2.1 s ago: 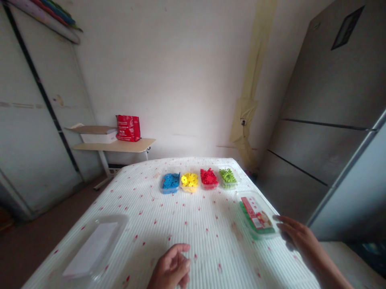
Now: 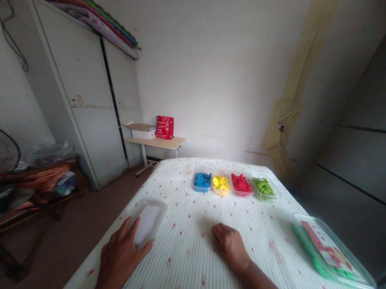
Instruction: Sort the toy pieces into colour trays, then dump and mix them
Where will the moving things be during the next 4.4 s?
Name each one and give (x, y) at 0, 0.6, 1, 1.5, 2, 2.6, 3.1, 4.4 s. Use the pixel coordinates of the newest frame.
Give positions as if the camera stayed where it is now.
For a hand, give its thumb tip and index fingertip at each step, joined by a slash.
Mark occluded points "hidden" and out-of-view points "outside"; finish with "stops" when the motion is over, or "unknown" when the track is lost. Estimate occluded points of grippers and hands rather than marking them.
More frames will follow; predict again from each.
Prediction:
clear tray of blue toy pieces: (202, 181) (202, 181) (202, 181) (202, 182) (200, 190) (206, 235) (211, 237) (207, 240)
clear plastic lid with red and white label: (142, 226) (138, 220) (159, 213) (182, 209) (178, 208) (179, 207) (203, 218) (208, 232)
left hand: (147, 237)/(137, 221) (143, 232)/(131, 215) (163, 230)/(152, 207) (174, 224)/(179, 211) (166, 224)/(177, 215) (164, 227)/(180, 221) (183, 224)/(207, 224) (189, 236)/(190, 220)
right hand: (218, 235)/(216, 241) (219, 236)/(216, 241) (218, 229)/(211, 222) (208, 199)/(208, 187) (205, 201)/(206, 201) (215, 265)/(213, 267) (220, 210)/(220, 200) (220, 222)/(221, 212)

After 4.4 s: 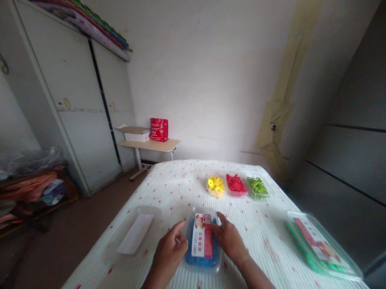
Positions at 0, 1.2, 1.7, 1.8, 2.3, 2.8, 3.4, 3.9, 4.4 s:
clear tray of blue toy pieces: (203, 244) (202, 242) (202, 242) (202, 242) (202, 243) (203, 243) (203, 243) (204, 241) (238, 251)
clear plastic lid with red and white label: (203, 235) (202, 234) (203, 235) (202, 235) (202, 235) (203, 237) (205, 237) (206, 236) (243, 246)
left hand: (184, 241)/(184, 224) (195, 208)/(191, 214) (195, 208)/(192, 214) (195, 209)/(192, 214) (192, 215)/(187, 219) (186, 253)/(176, 270) (186, 254)/(178, 274) (188, 255)/(179, 275) unknown
right hand: (216, 224)/(217, 214) (215, 210)/(218, 217) (214, 209)/(218, 216) (214, 210)/(218, 217) (217, 216)/(221, 226) (220, 261)/(223, 269) (221, 262)/(223, 268) (219, 256)/(223, 263) (256, 270)/(262, 277)

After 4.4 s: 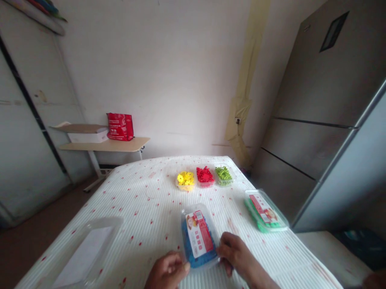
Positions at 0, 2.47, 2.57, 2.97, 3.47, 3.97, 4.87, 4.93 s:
clear tray of blue toy pieces: (199, 238) (262, 235) stops
clear plastic lid with red and white label: (199, 233) (266, 232) stops
clear tray of yellow toy pieces: (186, 180) (186, 180) (186, 180) (185, 181) (182, 192) (174, 226) (175, 235) (175, 235)
clear plastic lid with red and white label: (84, 255) (84, 255) (84, 255) (84, 256) (81, 258) (81, 258) (100, 235) (107, 234)

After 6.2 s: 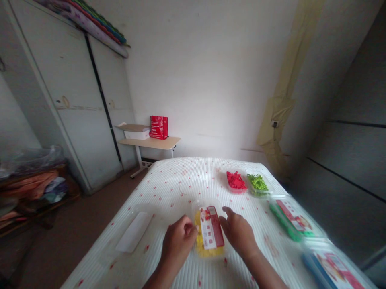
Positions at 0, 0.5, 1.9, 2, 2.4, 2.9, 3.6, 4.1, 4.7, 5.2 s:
left hand: (192, 228)/(191, 233) (192, 222)/(190, 205) (196, 202)/(194, 209) (196, 202)/(194, 209) (197, 203)/(195, 209) (195, 214)/(190, 224) (194, 216)/(191, 222) (195, 218)/(189, 227) (195, 217)/(190, 227) (194, 215)/(190, 222)
right hand: (223, 217)/(223, 209) (221, 217)/(220, 210) (215, 201)/(217, 204) (215, 201)/(217, 204) (214, 201)/(217, 206) (217, 207)/(222, 211) (216, 207)/(221, 210) (220, 213)/(225, 219) (218, 215)/(224, 222) (219, 210)/(223, 216)

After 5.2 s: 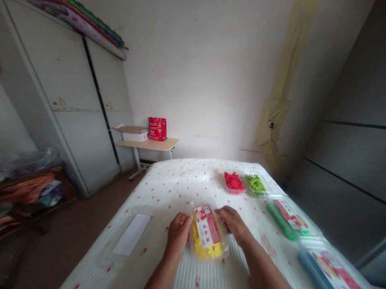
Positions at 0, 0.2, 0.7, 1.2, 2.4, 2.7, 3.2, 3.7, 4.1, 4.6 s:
clear plastic lid with red and white label: (207, 226) (206, 223) (206, 228) (206, 228) (208, 215) (210, 217) (201, 221) (205, 226) stops
left hand: (192, 216)/(188, 223) (191, 212)/(190, 211) (192, 214)/(192, 203) (194, 201)/(192, 205) (191, 216)/(187, 219) (188, 216)/(188, 214) (192, 201)/(194, 198) (200, 202)/(204, 199) (203, 203)/(206, 201) (190, 231)/(181, 248)
right hand: (217, 210)/(221, 216) (216, 210)/(216, 207) (219, 212)/(213, 204) (206, 198)/(206, 200) (226, 202)/(224, 200) (232, 211)/(236, 212) (228, 220)/(227, 217) (226, 231)/(220, 226) (225, 237)/(221, 227) (223, 243)/(227, 252)

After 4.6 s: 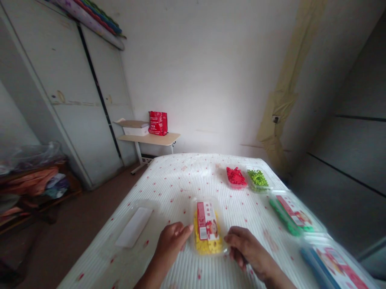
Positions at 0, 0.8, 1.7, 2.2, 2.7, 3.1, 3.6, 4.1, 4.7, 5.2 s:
clear plastic lid with red and white label: (207, 222) (207, 222) (207, 224) (209, 224) (209, 225) (209, 225) (209, 225) (209, 224) (231, 209) (232, 214)
left hand: (192, 226)/(183, 242) (195, 242)/(190, 251) (199, 243)/(190, 249) (196, 240)/(190, 249) (195, 240)/(192, 243) (195, 232)/(192, 208) (200, 205)/(200, 201) (198, 203)/(198, 200) (198, 207)/(197, 200) (193, 203)/(192, 201)
right hand: (225, 238)/(229, 246) (227, 245)/(230, 249) (229, 243)/(227, 241) (228, 249)/(226, 227) (228, 250)/(223, 232) (231, 250)/(222, 232) (227, 221)/(225, 214) (219, 199)/(218, 204) (235, 193)/(234, 197) (235, 198)/(233, 200)

